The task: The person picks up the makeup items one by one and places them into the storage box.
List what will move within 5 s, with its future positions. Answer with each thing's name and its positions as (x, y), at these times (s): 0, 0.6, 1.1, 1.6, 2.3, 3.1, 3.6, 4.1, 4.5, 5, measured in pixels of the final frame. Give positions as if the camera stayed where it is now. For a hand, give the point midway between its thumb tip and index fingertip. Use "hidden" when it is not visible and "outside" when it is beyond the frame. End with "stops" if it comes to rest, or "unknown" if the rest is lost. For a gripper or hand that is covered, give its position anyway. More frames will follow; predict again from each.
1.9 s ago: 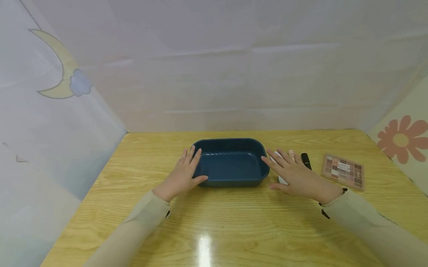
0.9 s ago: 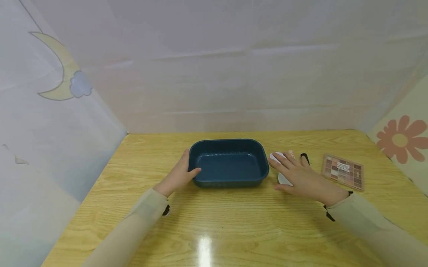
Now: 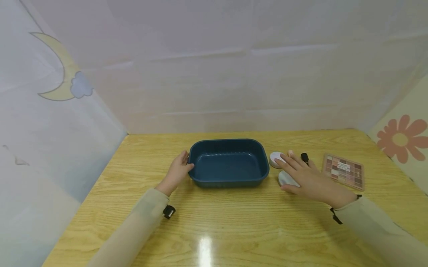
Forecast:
right hand: (283, 174) (286, 176) (288, 177) (287, 177) (288, 178) (290, 181) stops

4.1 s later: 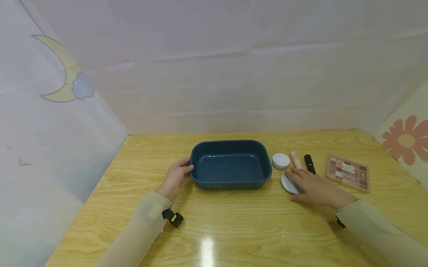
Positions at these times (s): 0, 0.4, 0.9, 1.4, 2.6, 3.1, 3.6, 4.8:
larger round white compact: (292, 182) (292, 182) (292, 182) (291, 181) (293, 178) (293, 176) (292, 175) (287, 170)
right hand: (292, 186) (291, 185) (292, 185) (291, 185) (293, 180) (294, 179) (293, 177) (288, 171)

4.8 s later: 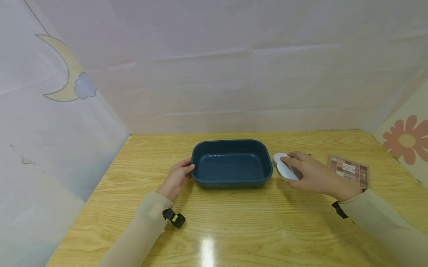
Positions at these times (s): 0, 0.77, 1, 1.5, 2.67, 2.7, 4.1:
larger round white compact: (288, 170) (285, 166) (283, 166) (279, 164) (271, 163) (271, 163) (261, 161)
right hand: (289, 170) (285, 168) (284, 168) (280, 167) (272, 165) (271, 165) (261, 163)

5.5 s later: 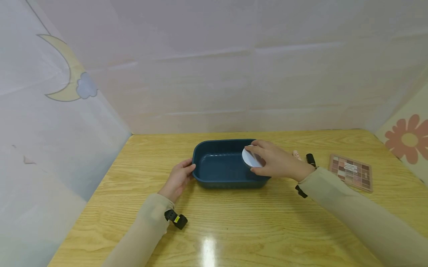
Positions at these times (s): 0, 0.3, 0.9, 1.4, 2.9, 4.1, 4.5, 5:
larger round white compact: (253, 156) (252, 156) (248, 155) (242, 154) (236, 156) (229, 156) (227, 156) (224, 156)
right hand: (253, 159) (252, 158) (248, 157) (242, 158) (235, 158) (228, 159) (227, 159) (224, 161)

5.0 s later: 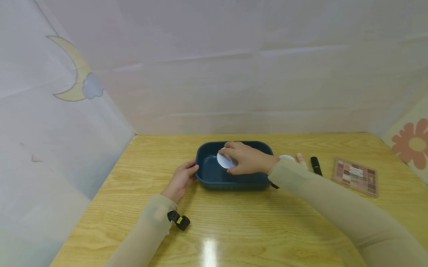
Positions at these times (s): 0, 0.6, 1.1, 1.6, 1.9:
larger round white compact: (227, 158) (224, 162) (223, 164) (222, 167) (220, 166)
right hand: (227, 163) (224, 166) (223, 168) (222, 172) (220, 172)

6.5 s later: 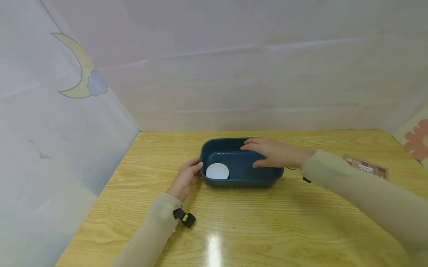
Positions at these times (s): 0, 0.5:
right hand: (252, 159) (270, 152)

